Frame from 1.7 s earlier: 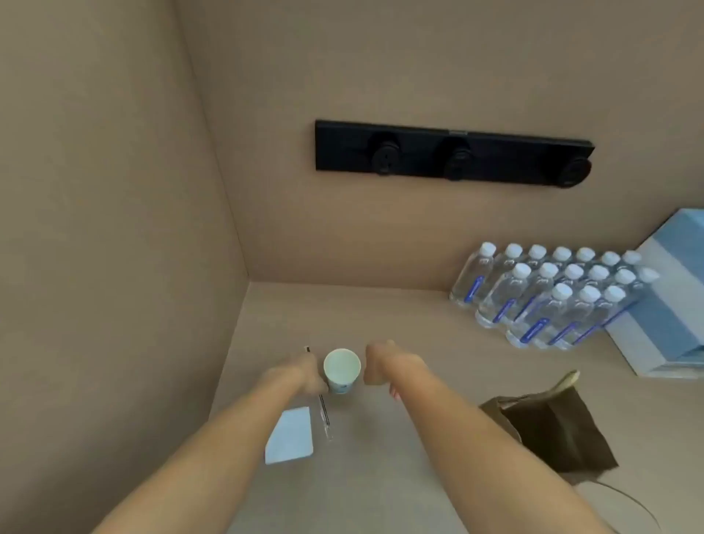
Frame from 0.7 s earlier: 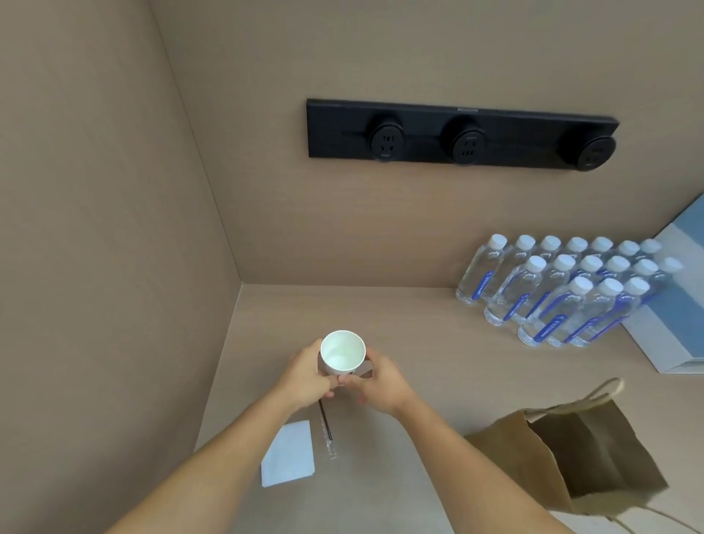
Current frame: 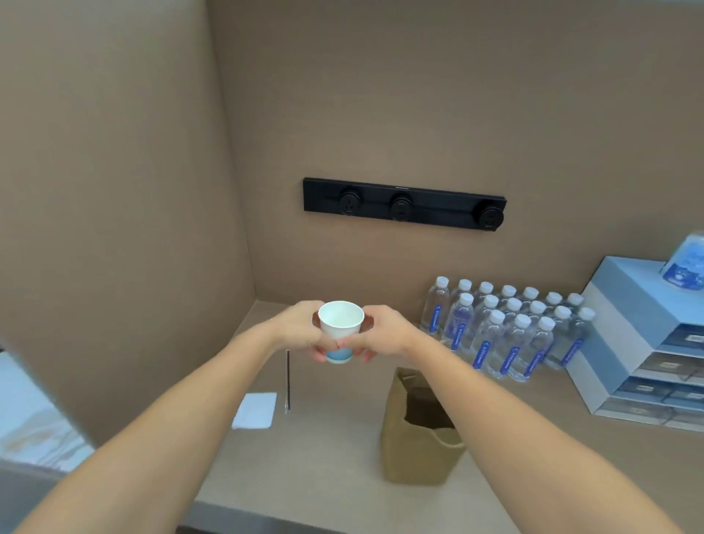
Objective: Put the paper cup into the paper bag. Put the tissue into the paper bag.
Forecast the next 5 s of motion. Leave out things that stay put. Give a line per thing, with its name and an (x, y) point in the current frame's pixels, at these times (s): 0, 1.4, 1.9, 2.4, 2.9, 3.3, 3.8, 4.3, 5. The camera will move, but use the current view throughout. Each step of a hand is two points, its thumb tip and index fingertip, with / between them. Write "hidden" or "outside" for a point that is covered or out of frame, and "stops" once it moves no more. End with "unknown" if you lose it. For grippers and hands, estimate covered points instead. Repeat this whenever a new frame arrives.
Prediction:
white paper cup: (340, 328) hidden hidden hidden hidden (413, 437) (420, 432) stops
left hand: (333, 350)/(335, 326) (426, 419)/(419, 411) unknown
right hand: (336, 344)/(344, 327) (434, 427)/(440, 418) (432, 419)/(432, 414) (429, 426)/(422, 428) (429, 426)/(423, 431) (429, 428)/(425, 433) (434, 410)/(437, 415) (385, 306)/(385, 313) (308, 460)/(324, 438)

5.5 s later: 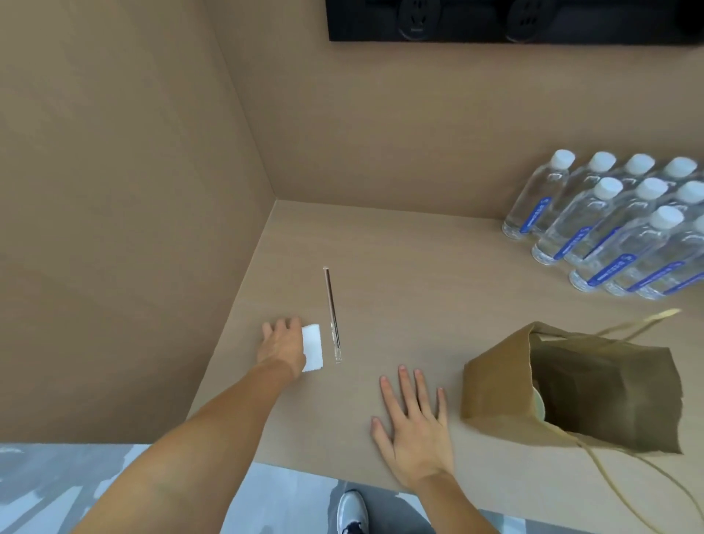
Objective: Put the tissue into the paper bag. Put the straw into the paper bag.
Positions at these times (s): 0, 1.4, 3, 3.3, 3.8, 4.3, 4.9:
folded white tissue: (308, 347) outside (600, 351) (599, 385) hidden hidden (574, 374)
left hand: (289, 353)/(295, 331) outside (572, 377)/(563, 359) (579, 355)/(580, 362) (590, 358)/(573, 360) (591, 352)/(576, 347) (454, 294)/(464, 314)
right hand: (378, 421)/(388, 382) outside/(503, 480) (593, 449)/(586, 406) (592, 449)/(585, 408) (593, 454)/(581, 410) (589, 454)/(579, 410) (599, 462)/(582, 417)

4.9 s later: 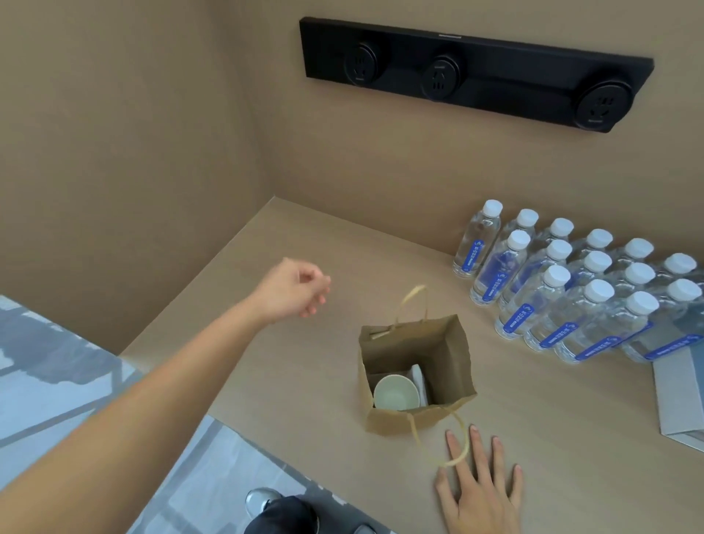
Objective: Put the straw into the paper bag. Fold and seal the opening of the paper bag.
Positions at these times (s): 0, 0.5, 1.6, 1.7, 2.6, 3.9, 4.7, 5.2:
thin wrapped straw: (286, 287) (281, 285) (306, 314) (302, 317) hidden hidden hidden hidden
brown paper bag: (414, 374) (414, 374) (414, 374) (414, 374) (414, 374) (414, 374) (416, 385) (407, 391)
left hand: (326, 283)/(324, 299) (277, 309)/(268, 309) (289, 322)/(288, 326) (289, 306)/(291, 308) (395, 332)/(405, 322) (360, 326)/(385, 334) (387, 428)/(374, 339) (380, 411)/(375, 384)
right hand: (440, 481)/(449, 443) (437, 468)/(448, 441) (441, 477)/(449, 441) (442, 476)/(451, 441) (440, 471)/(452, 437) (441, 474)/(451, 437) (434, 426)/(473, 331) (421, 413)/(441, 391)

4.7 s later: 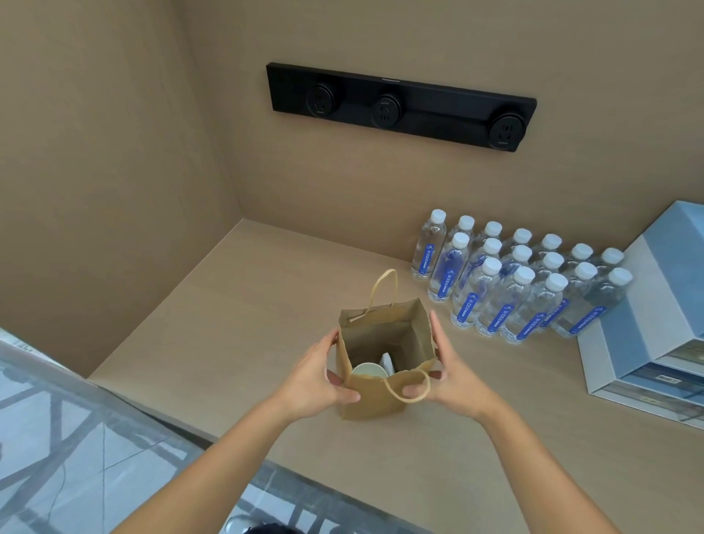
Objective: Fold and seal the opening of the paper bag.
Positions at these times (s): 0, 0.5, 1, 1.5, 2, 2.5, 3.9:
brown paper bag: (384, 360) (377, 365) (380, 372) (376, 380) (378, 382) (376, 383) (306, 327)
left hand: (362, 399)/(345, 327) (355, 386)/(349, 361) (347, 357)/(341, 348) (335, 348)/(354, 353) (374, 366)/(375, 343) (371, 353)/(366, 342) (287, 301)/(280, 302)
right hand: (401, 391)/(428, 311) (390, 383)/(405, 363) (399, 371)/(423, 351) (411, 370)/(400, 361) (388, 379)/(402, 335) (389, 366)/(392, 351) (336, 300)/(328, 298)

